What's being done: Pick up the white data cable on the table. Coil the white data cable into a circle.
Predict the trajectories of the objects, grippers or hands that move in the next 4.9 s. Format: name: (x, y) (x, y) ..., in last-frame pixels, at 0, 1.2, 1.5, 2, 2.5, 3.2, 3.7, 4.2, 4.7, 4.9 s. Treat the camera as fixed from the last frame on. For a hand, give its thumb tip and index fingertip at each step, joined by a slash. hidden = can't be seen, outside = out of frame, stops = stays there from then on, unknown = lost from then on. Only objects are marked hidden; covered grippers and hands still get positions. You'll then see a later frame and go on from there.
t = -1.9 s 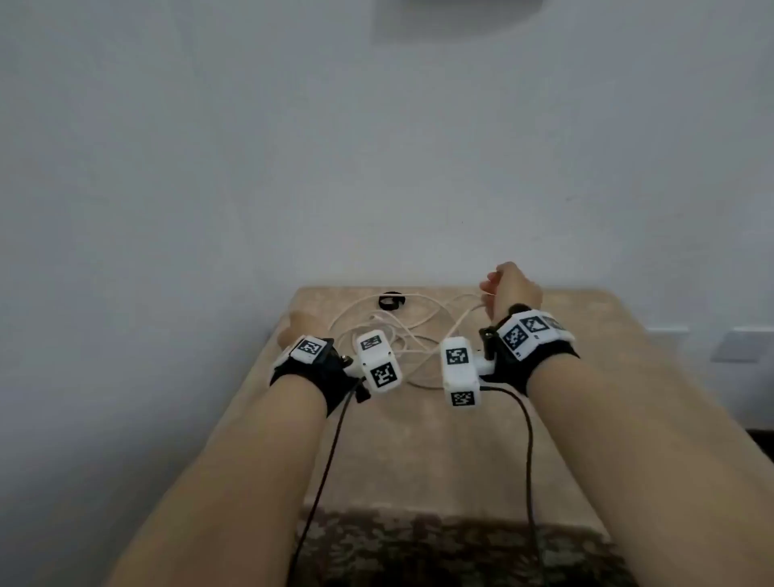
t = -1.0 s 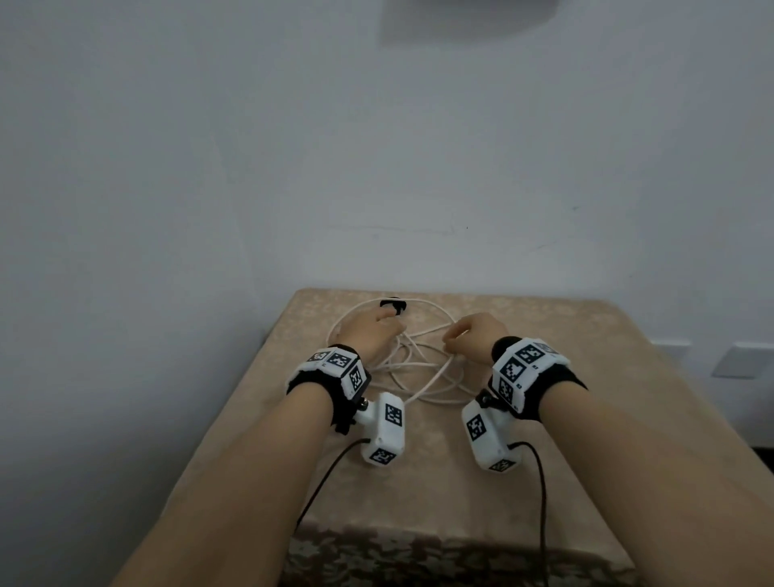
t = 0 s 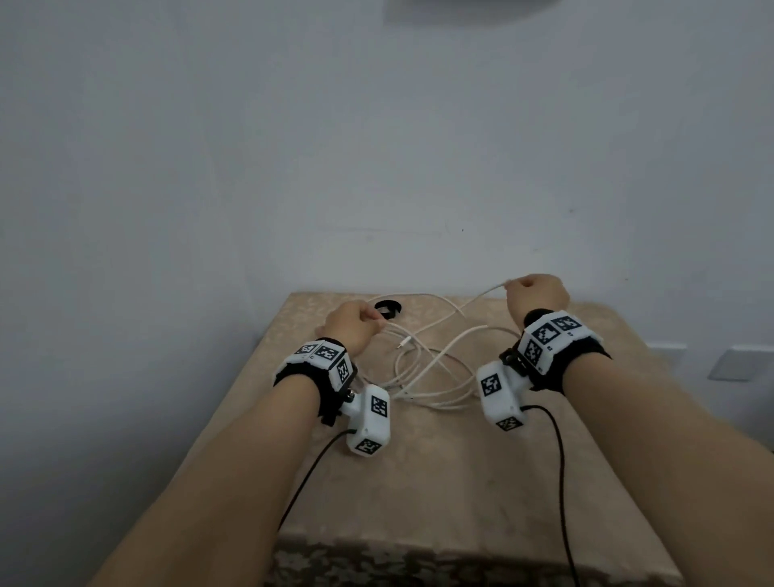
white data cable: (426, 355) (442, 356) (453, 353) (460, 355) (457, 353) (456, 327) (453, 319) (451, 328) (448, 322) (448, 320)
left hand: (388, 323)/(382, 324) (362, 248)/(361, 250) (418, 232)/(438, 268) (369, 265)/(387, 279) (405, 287)/(419, 288) (404, 228)/(413, 226) (407, 211)/(417, 226) (379, 210)/(391, 215) (382, 219)/(387, 212) (383, 219)/(387, 212)
right hand: (514, 280)/(508, 291) (552, 189)/(547, 188) (522, 189)/(515, 195) (514, 267)/(502, 296) (514, 295)/(506, 312) (500, 222)/(499, 242) (479, 217)/(464, 235) (465, 235)/(452, 244) stops

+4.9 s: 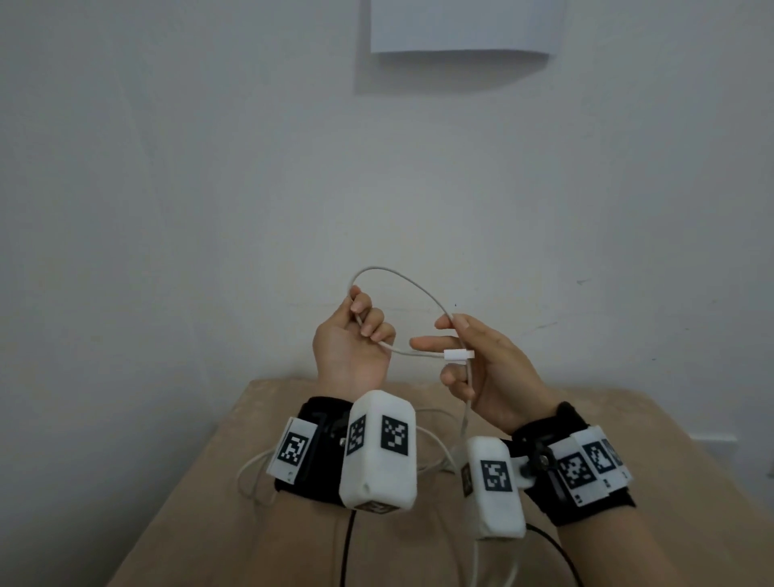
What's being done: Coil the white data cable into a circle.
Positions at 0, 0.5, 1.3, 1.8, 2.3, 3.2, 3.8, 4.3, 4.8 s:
white data cable: (441, 436) (440, 424) (437, 433) (440, 444) (438, 438) (428, 457) (426, 434) (413, 426) (425, 422)
left hand: (357, 299)/(359, 293) (379, 290)/(398, 312) (402, 318)/(419, 335) (453, 346)/(444, 385) (433, 339)/(423, 369) (403, 345)/(424, 367) (399, 327)/(397, 353) (336, 294)/(341, 318) (370, 294)/(377, 321)
right hand: (457, 315)/(441, 328) (481, 309)/(470, 325) (461, 309)/(476, 351) (433, 347)/(444, 382) (437, 319)/(437, 366) (439, 355)/(432, 372) (440, 342)/(429, 362) (479, 326)/(467, 341) (450, 313)/(432, 336)

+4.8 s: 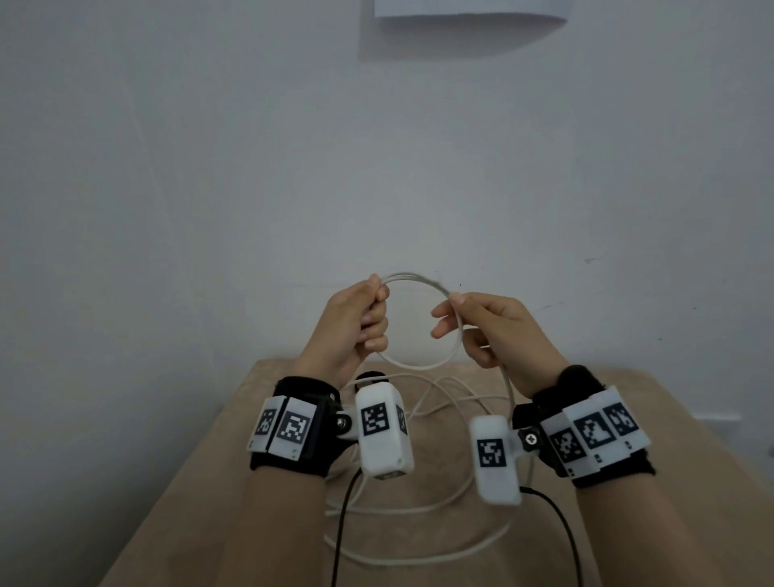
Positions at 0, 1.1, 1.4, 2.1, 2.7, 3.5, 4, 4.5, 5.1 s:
white data cable: (431, 399) (437, 418) (424, 398) (417, 401) (421, 407) (425, 403) (428, 405) stops
left hand: (375, 272)/(382, 299) (421, 316)/(416, 340) (372, 286)/(370, 311) (329, 276)/(333, 300) (360, 284)/(361, 306) (365, 277)/(369, 300) (379, 295)/(395, 309) (385, 306)/(406, 315) (390, 309)/(406, 323)
right hand: (456, 291)/(438, 315) (444, 322)/(444, 351) (475, 290)/(456, 322) (492, 306)/(491, 299) (460, 306)/(448, 316) (448, 299)/(432, 301) (462, 302)/(447, 310) (460, 308)/(445, 318) (462, 309)/(448, 321)

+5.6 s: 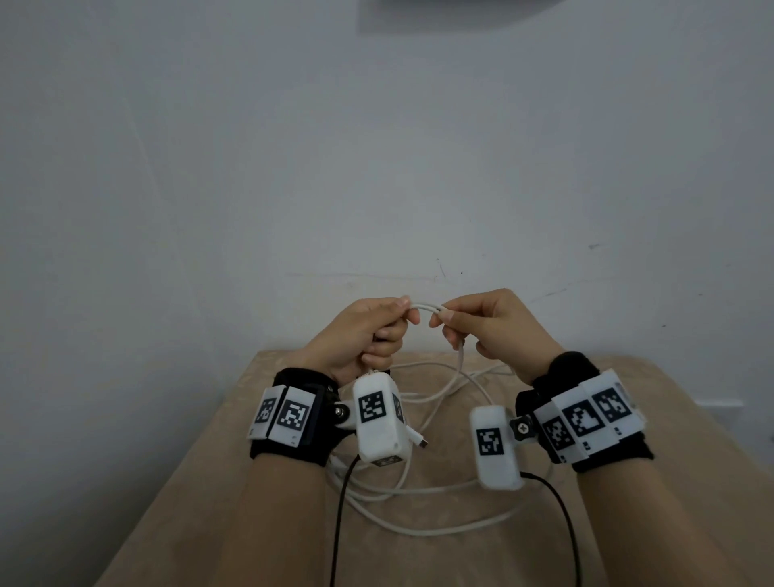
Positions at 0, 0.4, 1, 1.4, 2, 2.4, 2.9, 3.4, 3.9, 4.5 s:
white data cable: (435, 397) (436, 412) (411, 349) (408, 334) (420, 332) (409, 327) (408, 331) (408, 322) (411, 354) (406, 367)
left hand: (405, 297)/(414, 322) (418, 305)/(418, 337) (331, 260)/(346, 278) (327, 257)/(342, 274) (361, 252)/(376, 274) (340, 260)/(360, 277) (337, 267)/(357, 283) (331, 275)/(347, 287) (365, 281)/(372, 303) (369, 280)/(372, 309)
right hand: (445, 311)/(435, 325) (437, 322)/(427, 335) (429, 297)/(432, 317) (426, 322)/(437, 320) (422, 317)/(414, 312) (415, 315)/(416, 276) (418, 298)/(439, 264) (438, 291)/(454, 283) (448, 302)/(446, 286) (435, 309)/(432, 292)

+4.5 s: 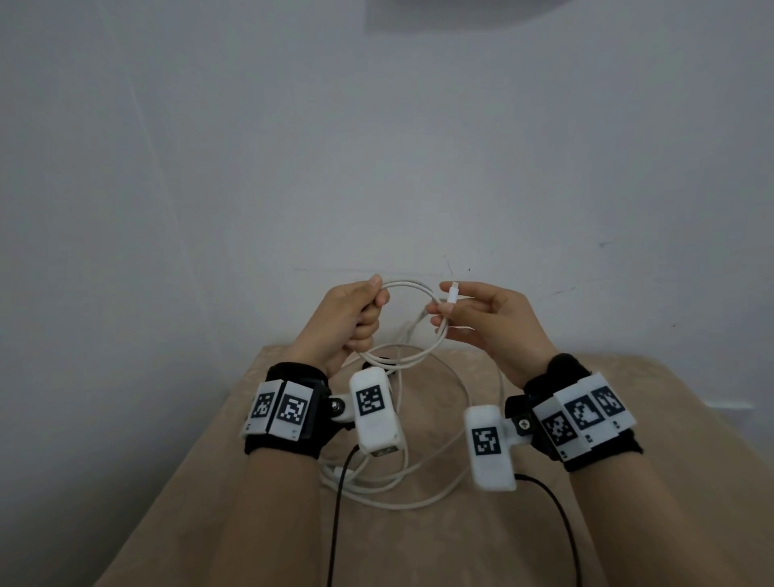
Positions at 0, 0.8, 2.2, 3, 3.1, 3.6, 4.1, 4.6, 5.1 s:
white data cable: (414, 363) (415, 368) (429, 380) (431, 376) (430, 376) (433, 383) stops
left hand: (377, 275)/(380, 304) (379, 263)/(371, 297) (343, 261)/(341, 293) (370, 248)/(377, 279) (371, 248)/(379, 279) (383, 272)/(385, 292) (387, 273)/(385, 295) (401, 276)/(375, 299) (398, 261)/(387, 292)
right hand: (444, 305)/(440, 287) (455, 324)/(448, 297) (479, 285)/(481, 300) (429, 293)/(429, 312) (436, 289)/(433, 311) (448, 288)/(442, 312) (443, 292)/(427, 310) (443, 288)/(426, 306) (449, 281)/(442, 301)

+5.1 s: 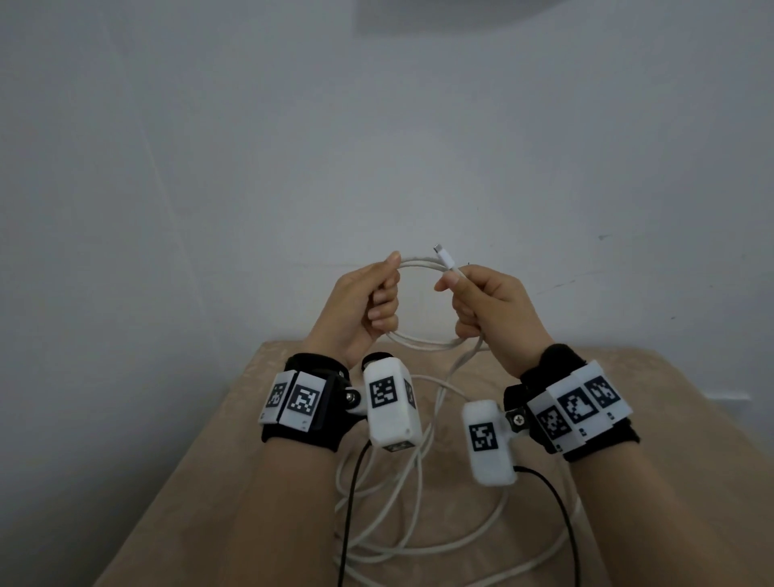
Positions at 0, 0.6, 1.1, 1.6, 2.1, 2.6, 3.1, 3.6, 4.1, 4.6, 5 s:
white data cable: (433, 380) (435, 380) (436, 398) (433, 396) (420, 382) (411, 353) (407, 327) (426, 326) (425, 310) (458, 307) (433, 282)
left hand: (397, 254)/(386, 285) (408, 280)/(420, 284) (423, 279)/(411, 318) (407, 273)/(405, 308) (395, 264)/(380, 299) (361, 247)/(352, 285) (328, 229)/(324, 267) (379, 225)/(373, 264) (357, 202)/(352, 247) (334, 204)/(334, 247) (263, 181)/(274, 226)
right hand: (449, 274)/(442, 294) (450, 273)/(446, 297) (414, 303)/(419, 330) (438, 295)/(430, 317) (466, 272)/(452, 281) (496, 296)/(486, 312) (552, 305)/(542, 318) (527, 276)/(515, 265) (487, 289)/(479, 297) (534, 300)/(523, 275) (493, 315)/(481, 322)

